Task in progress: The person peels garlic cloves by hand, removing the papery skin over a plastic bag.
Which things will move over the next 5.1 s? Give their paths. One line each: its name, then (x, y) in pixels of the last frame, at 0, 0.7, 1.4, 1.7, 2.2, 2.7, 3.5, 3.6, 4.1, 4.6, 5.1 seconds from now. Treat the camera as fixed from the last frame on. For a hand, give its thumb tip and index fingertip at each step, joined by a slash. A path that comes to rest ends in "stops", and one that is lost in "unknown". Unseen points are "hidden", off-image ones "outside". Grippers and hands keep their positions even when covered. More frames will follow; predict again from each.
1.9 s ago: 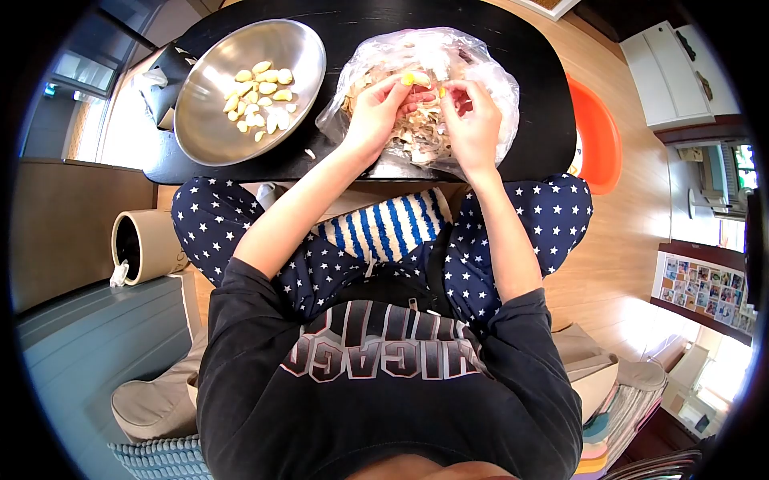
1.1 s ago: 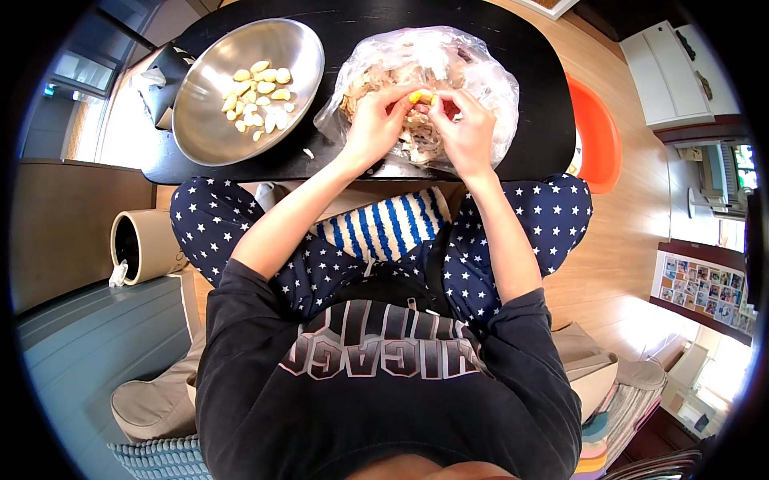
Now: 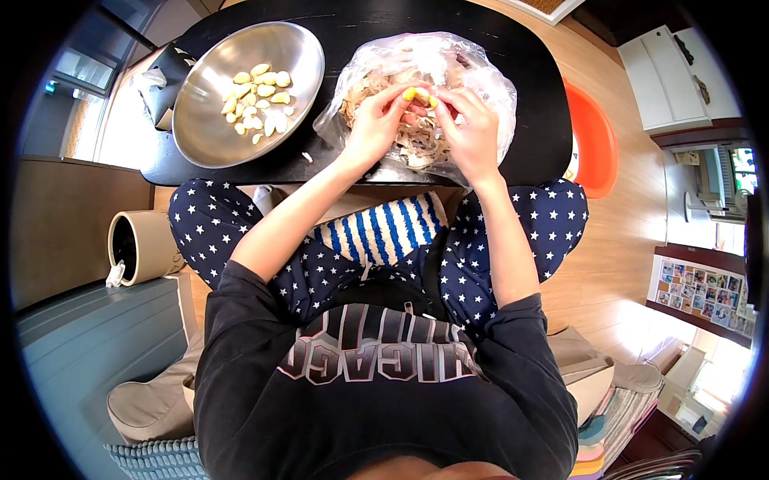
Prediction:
left hand: (411, 94)/(425, 87) (414, 102)/(431, 89) (418, 102)/(432, 81) (421, 109)/(435, 92) (420, 106)/(435, 88) (418, 101)/(431, 84) (417, 104)/(428, 97) (418, 105)/(429, 98) (414, 99)/(425, 89) (403, 90)/(412, 85) (411, 102)/(419, 91)
right hand: (437, 105)/(436, 94) (431, 113)/(432, 104) (433, 110)/(431, 100) (434, 109)/(432, 101) (431, 111)/(425, 103) (436, 103)/(429, 99) (424, 116)/(428, 110) (425, 117)/(429, 111) (437, 101)/(432, 98) (445, 108)/(445, 97) (436, 110)/(431, 105)

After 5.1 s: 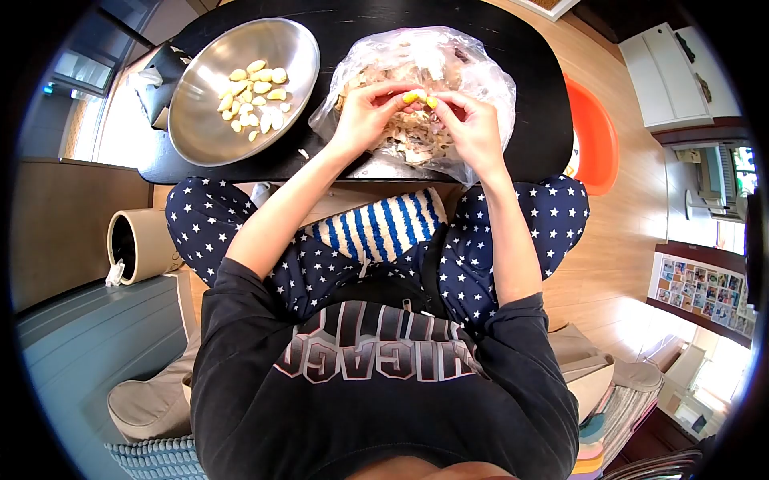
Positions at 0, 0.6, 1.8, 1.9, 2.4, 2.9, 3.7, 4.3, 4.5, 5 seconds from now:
garlic clove: (419, 95) (424, 97) (420, 94) (418, 96) (411, 97) (430, 87) (437, 87) (430, 93) stops
right hand: (434, 105)/(429, 100) (437, 102)/(432, 103) (429, 103)/(426, 90) (427, 105)/(424, 93) (422, 108)/(420, 94) (436, 94)/(433, 80) (446, 90)/(441, 84) (433, 96)/(429, 92) stops

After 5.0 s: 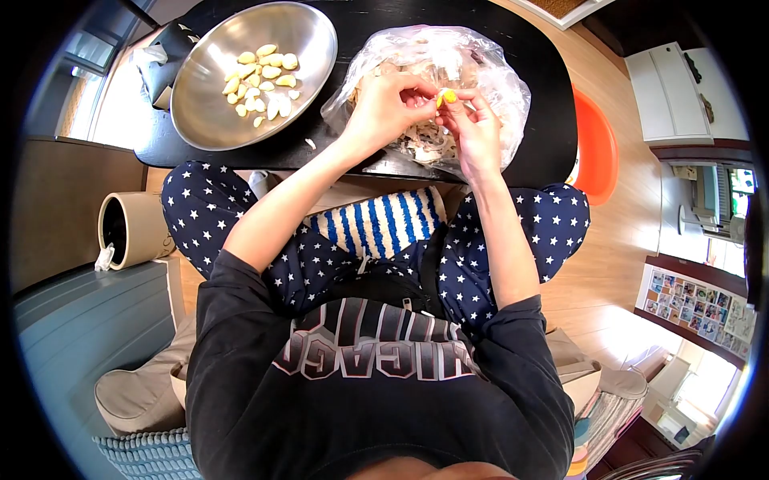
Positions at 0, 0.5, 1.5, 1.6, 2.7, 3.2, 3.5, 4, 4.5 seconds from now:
left hand: (434, 108)/(435, 94) (432, 95)/(433, 84) (434, 102)/(441, 89) (432, 101)/(438, 90) (434, 101)/(435, 86) (430, 99)/(434, 88) (433, 101)/(437, 87) (427, 97)/(428, 85) (418, 89)/(421, 79)

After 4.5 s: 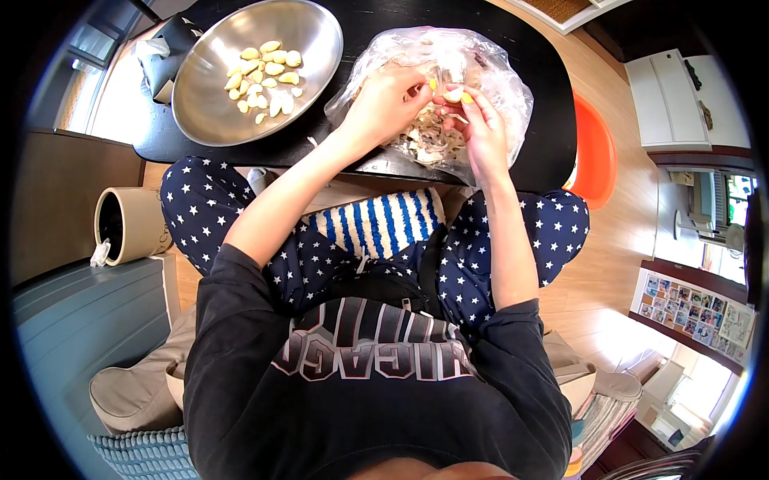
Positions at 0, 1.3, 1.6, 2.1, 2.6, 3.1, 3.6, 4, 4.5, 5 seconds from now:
left hand: (424, 91)/(428, 80) (440, 104)/(443, 93) (437, 94)/(441, 83) (439, 100)/(442, 88) (440, 102)/(439, 94) (437, 103)/(436, 99) (432, 99)/(430, 90) (438, 95)/(439, 87) (441, 101)/(447, 84) (436, 94)/(438, 80)
right hand: (465, 96)/(449, 88) (451, 100)/(446, 92) (459, 97)/(447, 91) (461, 98)/(447, 90) (458, 98)/(445, 86) (449, 106)/(441, 90) (444, 102)/(440, 86) (452, 101)/(449, 91) (455, 100)/(454, 88) (459, 100)/(456, 89)

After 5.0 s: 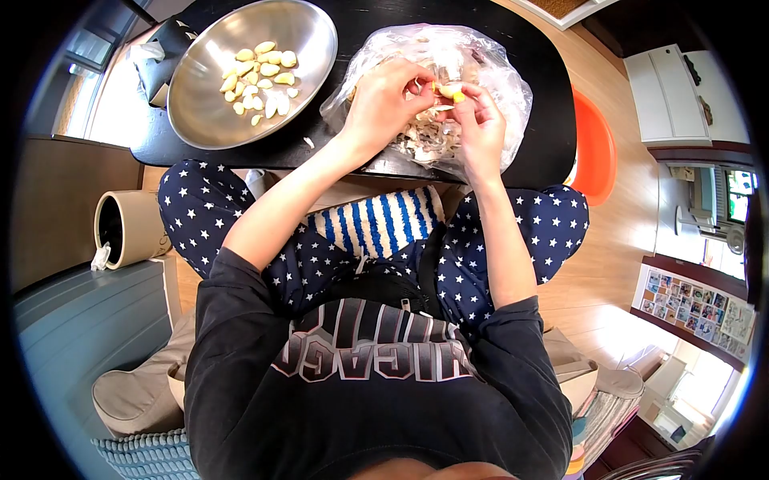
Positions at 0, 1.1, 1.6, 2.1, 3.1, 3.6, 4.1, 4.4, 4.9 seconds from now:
left hand: (430, 91)/(432, 78) (437, 100)/(441, 89) (439, 104)/(447, 91) (436, 98)/(439, 83) (437, 99)/(438, 96) (437, 92)/(441, 89) (438, 102)/(442, 91) (433, 106)/(433, 94) (428, 96)/(427, 86)
right hand: (453, 97)/(451, 86) (455, 96)/(451, 84) (456, 99)/(451, 86) (450, 98)/(446, 79) (454, 101)/(458, 85) (467, 96)/(470, 81) (454, 102)/(457, 90) (447, 105)/(450, 94) (453, 104)/(453, 88)

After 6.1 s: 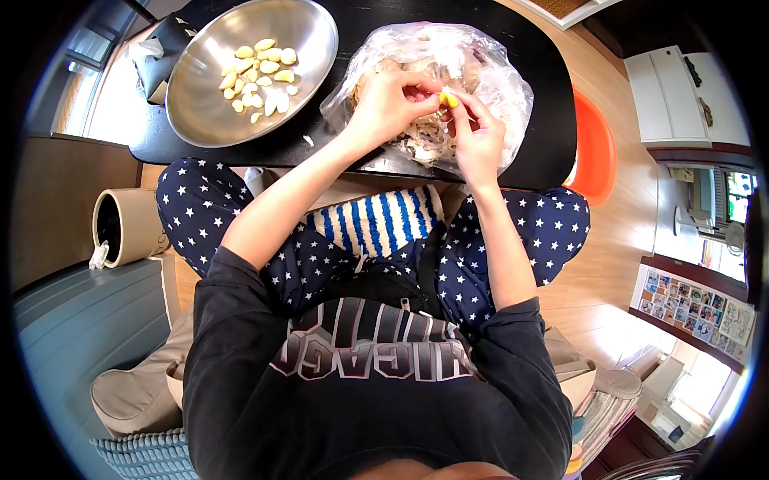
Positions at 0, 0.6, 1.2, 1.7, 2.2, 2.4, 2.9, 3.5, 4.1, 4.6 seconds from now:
garlic clove: (448, 95) (462, 91) (409, 69) (193, 104) hidden hidden hidden hidden hidden hidden
left hand: (438, 101)/(437, 91) (429, 92)/(429, 86) (424, 108)/(424, 96) (424, 95)/(428, 84) (408, 102)/(429, 80) (404, 111)/(415, 92) (420, 95)/(427, 75) (424, 95)/(428, 92) (419, 88)/(422, 86) (435, 91)/(433, 82)
right hand: (452, 102)/(445, 93) (473, 96)/(459, 85) (420, 75)/(418, 55) (429, 29)/(418, 18) (462, 115)/(447, 102) (442, 122)/(434, 109) (437, 93)/(442, 89) (451, 96)/(450, 90) (468, 78)/(465, 92) (442, 83)/(444, 97)

